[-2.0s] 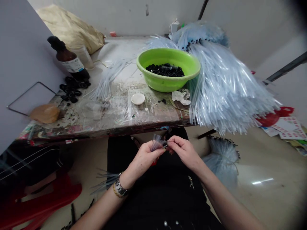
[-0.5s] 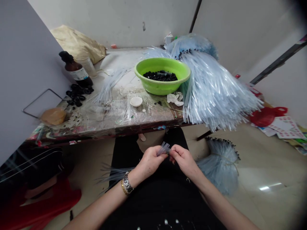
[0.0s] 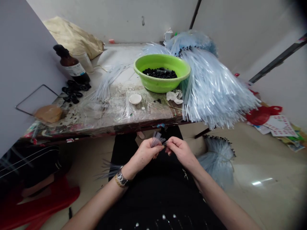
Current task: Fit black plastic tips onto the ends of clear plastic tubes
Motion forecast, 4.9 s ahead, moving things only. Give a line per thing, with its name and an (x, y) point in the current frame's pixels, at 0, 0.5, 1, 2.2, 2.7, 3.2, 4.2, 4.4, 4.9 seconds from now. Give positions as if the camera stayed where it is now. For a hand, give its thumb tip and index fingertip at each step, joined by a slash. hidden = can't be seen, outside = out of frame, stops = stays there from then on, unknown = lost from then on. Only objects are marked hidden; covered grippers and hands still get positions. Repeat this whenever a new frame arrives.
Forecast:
bundle of clear plastic tubes: (154, 142) (147, 135) (148, 133) (147, 130) (142, 128) (139, 128) (135, 127) stops
small black plastic tip: (165, 142) (158, 137) (157, 133) (155, 129) (155, 121) (159, 100) (155, 100) (148, 99) (138, 96)
left hand: (164, 148)/(162, 150) (158, 141)/(156, 141) (153, 139)/(153, 137) (151, 134)/(153, 136) (148, 130)/(148, 134) (146, 130)/(146, 134) (142, 128)/(141, 133) stops
right hand: (166, 141)/(167, 148) (159, 138)/(160, 138) (157, 133)/(159, 135) (154, 131)/(155, 131) (157, 121)/(157, 122) (159, 100)/(161, 102) (157, 101)/(157, 102) (149, 99)/(150, 101) (139, 96)/(138, 97)

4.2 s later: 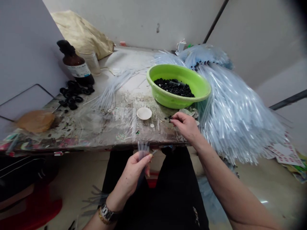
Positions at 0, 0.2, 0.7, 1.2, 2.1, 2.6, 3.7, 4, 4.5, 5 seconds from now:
bundle of clear plastic tubes: (143, 153) (142, 152) (141, 153) (141, 154) (141, 155) (142, 154) (142, 155) (142, 155) (141, 155) (134, 151)
small black plastic tip: (170, 119) (163, 118) (150, 112) (147, 112) (143, 115) (143, 115) (144, 113) stops
left hand: (152, 156)/(150, 161) (151, 156)/(150, 160) (151, 156)/(149, 160) (149, 156)/(149, 161) (149, 157)/(148, 162) (150, 157)/(149, 162) (150, 157)/(149, 161) (151, 157)/(149, 161) (150, 157)/(149, 161) (143, 152)/(143, 155)
right hand: (172, 121)/(172, 123) (164, 118)/(164, 120) (152, 112)/(150, 113) (148, 111)/(147, 113) (146, 110)/(144, 112) (146, 110)/(145, 112) (145, 111)/(145, 113) (144, 111)/(144, 111) (144, 112)/(144, 113) (147, 111)/(147, 114)

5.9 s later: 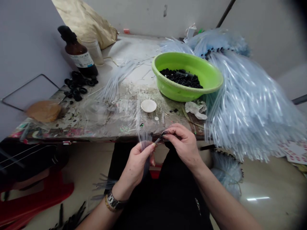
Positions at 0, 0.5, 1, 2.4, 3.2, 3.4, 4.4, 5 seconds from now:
bundle of clear plastic tubes: (145, 143) (145, 144) (145, 144) (149, 147) (149, 147) (149, 147) (151, 148) (152, 149)
small black plastic tip: (162, 136) (162, 138) (163, 138) (164, 143) (165, 146) (165, 146) (167, 149) (166, 152)
left hand: (155, 145)/(155, 147) (154, 146)/(156, 148) (155, 146)/(155, 147) (159, 150)/(158, 149) (160, 150)/(159, 150) (160, 150)/(159, 150) (161, 151)/(160, 153) (162, 153)/(161, 155)
right hand: (165, 135)/(165, 137) (165, 136)/(165, 139) (167, 137)/(166, 140) (168, 142)/(168, 145) (171, 147)/(170, 150) (171, 147)/(171, 151) (171, 152)/(171, 154) (172, 156)/(171, 158)

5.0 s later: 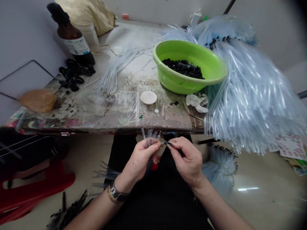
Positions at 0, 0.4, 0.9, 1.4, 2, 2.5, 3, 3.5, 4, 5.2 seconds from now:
bundle of clear plastic tubes: (151, 141) (152, 141) (153, 143) (154, 144) (150, 139) (151, 143) (152, 140) (156, 143) (158, 144) (158, 146)
small black plastic tip: (166, 143) (166, 143) (167, 146) (168, 147) (165, 140) (166, 144) (167, 142) (171, 146) hidden (169, 149)
crumpled stained white tissue: hidden (204, 98) (204, 98) (204, 98) (204, 98) (205, 99) (221, 102) (175, 146) (171, 152) (172, 153)
left hand: (161, 144)/(160, 146) (162, 145)/(162, 147) (163, 147)/(163, 150) (165, 147)/(164, 151) (160, 142)/(159, 143) (162, 146)/(161, 147) (161, 145)/(160, 145) (165, 147)/(163, 149) (167, 149)/(166, 153) (166, 150)/(164, 154)
right hand: (171, 147)/(171, 149) (171, 146)/(172, 148) (173, 150)/(173, 153) (173, 151)/(173, 154) (188, 132)/(186, 125) (211, 99)/(208, 101) (228, 103)/(224, 100) (180, 144)/(180, 147) (174, 150)/(176, 150) (176, 147)/(179, 149)

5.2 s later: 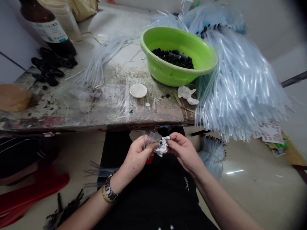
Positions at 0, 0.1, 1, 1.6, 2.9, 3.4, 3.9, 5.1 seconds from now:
crumpled stained white tissue: (163, 146) (163, 145) (171, 139) (159, 147) (160, 146) (161, 145) (163, 137) (160, 138)
left hand: (157, 144)/(156, 148) (157, 144)/(154, 149) (154, 142)/(154, 144) (156, 142)/(155, 145) (155, 141)/(153, 141) (157, 143)/(156, 145) stops
right hand: (167, 141)/(170, 143) (167, 140)/(170, 142) (179, 133)/(181, 130) (162, 145)/(162, 140) (165, 141)/(165, 137) (164, 141)/(167, 146) (169, 137)/(170, 137) (164, 141)/(168, 141)

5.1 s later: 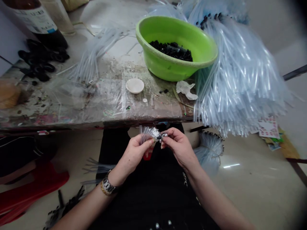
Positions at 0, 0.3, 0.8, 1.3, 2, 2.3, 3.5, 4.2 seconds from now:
small black plastic tip: (159, 138) (158, 137) (158, 136) (154, 130) (155, 132) (154, 132) hidden hidden
crumpled stained white tissue: (157, 135) (159, 139) (161, 132) (183, 111) (196, 78) stops
left hand: (155, 140)/(154, 143) (156, 144)/(156, 146) (153, 140)/(153, 143) (152, 137)/(151, 135) (152, 138)/(149, 140) (152, 138)/(149, 141) (152, 139)/(151, 138) (151, 144)/(151, 143)
right hand: (162, 138)/(165, 138) (164, 138)/(167, 139) (167, 133)/(170, 130) (195, 118)/(198, 116) (200, 83)/(195, 83) unknown

